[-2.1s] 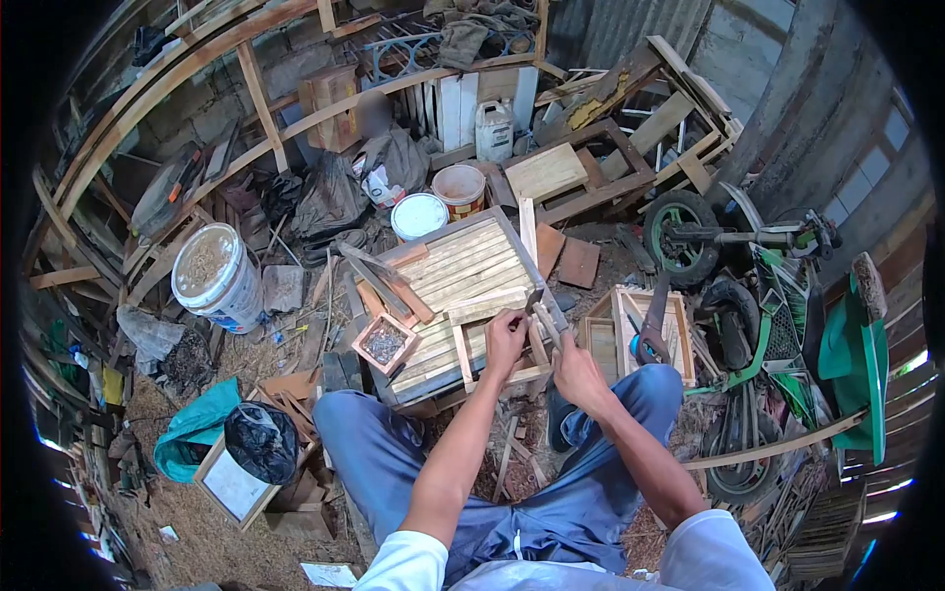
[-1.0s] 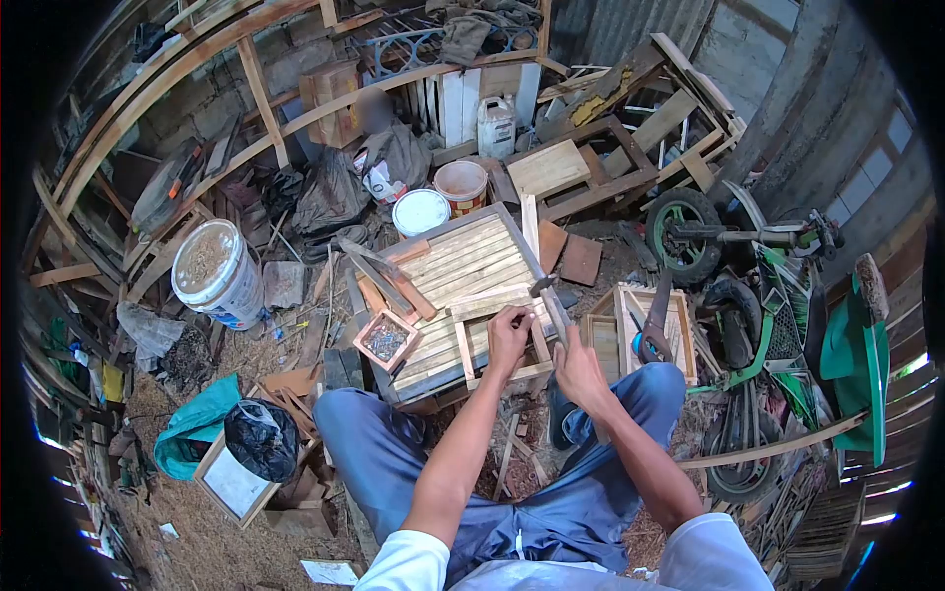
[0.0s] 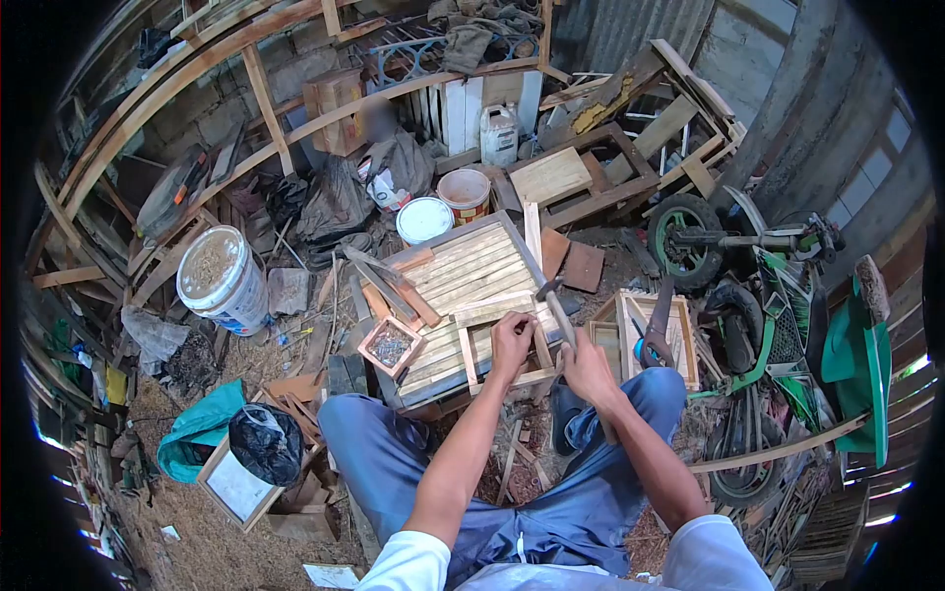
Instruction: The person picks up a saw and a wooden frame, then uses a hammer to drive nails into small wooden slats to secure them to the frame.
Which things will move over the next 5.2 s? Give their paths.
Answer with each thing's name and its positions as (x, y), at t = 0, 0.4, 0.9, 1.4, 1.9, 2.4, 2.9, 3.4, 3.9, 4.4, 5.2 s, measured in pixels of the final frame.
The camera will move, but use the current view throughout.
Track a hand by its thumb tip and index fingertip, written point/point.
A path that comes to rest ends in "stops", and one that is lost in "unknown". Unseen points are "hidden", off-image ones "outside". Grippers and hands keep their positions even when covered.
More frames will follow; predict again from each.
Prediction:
small square wooden frame with slat: (502, 344) (504, 345) (497, 345) (505, 327) (499, 328) (508, 326) (497, 319) stops
left hand: (534, 322)/(533, 318) (504, 329)/(502, 327) (462, 343)/(470, 332) (508, 310)/(515, 295) (528, 321)/(527, 310) (533, 342)/(534, 336) (508, 334)/(506, 329) (528, 322)/(528, 317) (541, 329)/(538, 321) (532, 329)/(531, 327) (524, 328)/(524, 325)
right hand: (566, 346)/(573, 337) (547, 340)/(563, 327) (530, 357)/(553, 344) (543, 345)/(562, 337) (563, 331)/(572, 327) (559, 344)/(566, 334) (543, 350)/(548, 335) (544, 337)/(550, 334) (548, 327)/(559, 323) (542, 330)/(554, 326) (548, 342)/(550, 331)

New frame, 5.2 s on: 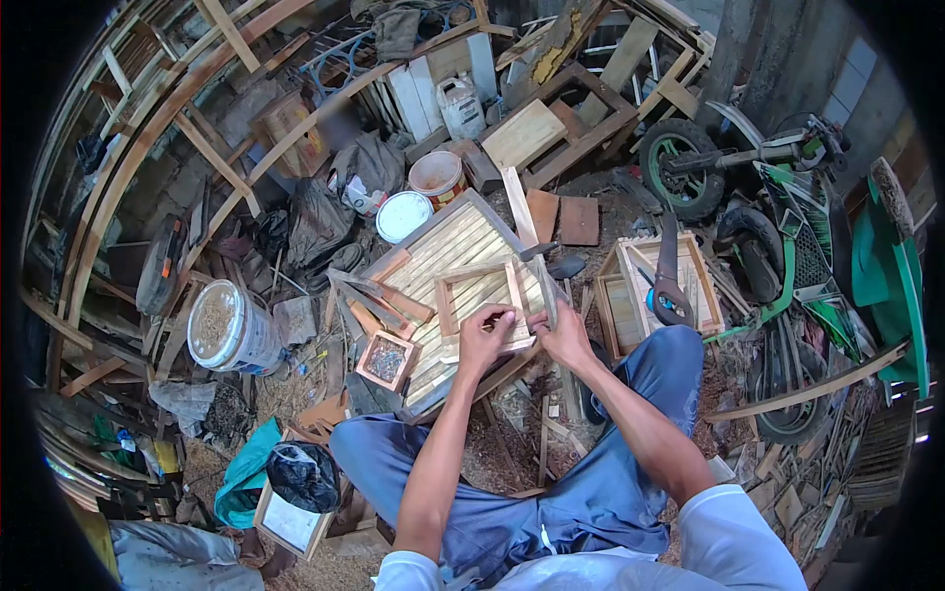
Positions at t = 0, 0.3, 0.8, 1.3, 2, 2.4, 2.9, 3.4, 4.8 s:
hammer with wooden handle: (552, 310) (552, 308) (549, 310) (546, 306) (548, 306) (550, 308) (553, 307) (553, 308) (560, 332)
right hand: (540, 323)/(541, 310) (541, 323)/(542, 309) (538, 323)/(540, 312) (531, 320)/(537, 305) (537, 320)/(540, 308) (539, 324)/(543, 311) (543, 321)/(544, 306) (541, 320)/(544, 304) (545, 339)/(554, 334)

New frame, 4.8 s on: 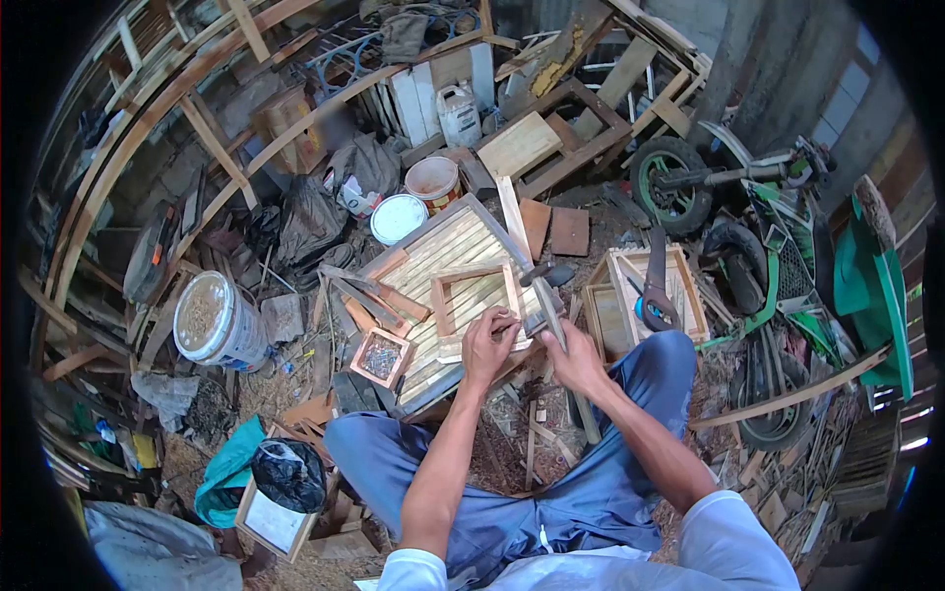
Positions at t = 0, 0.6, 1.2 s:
hammer with wooden handle: (558, 331) (549, 348) (549, 351)
right hand: (544, 337)/(551, 334) (545, 363)/(557, 360) (547, 361)/(558, 359)

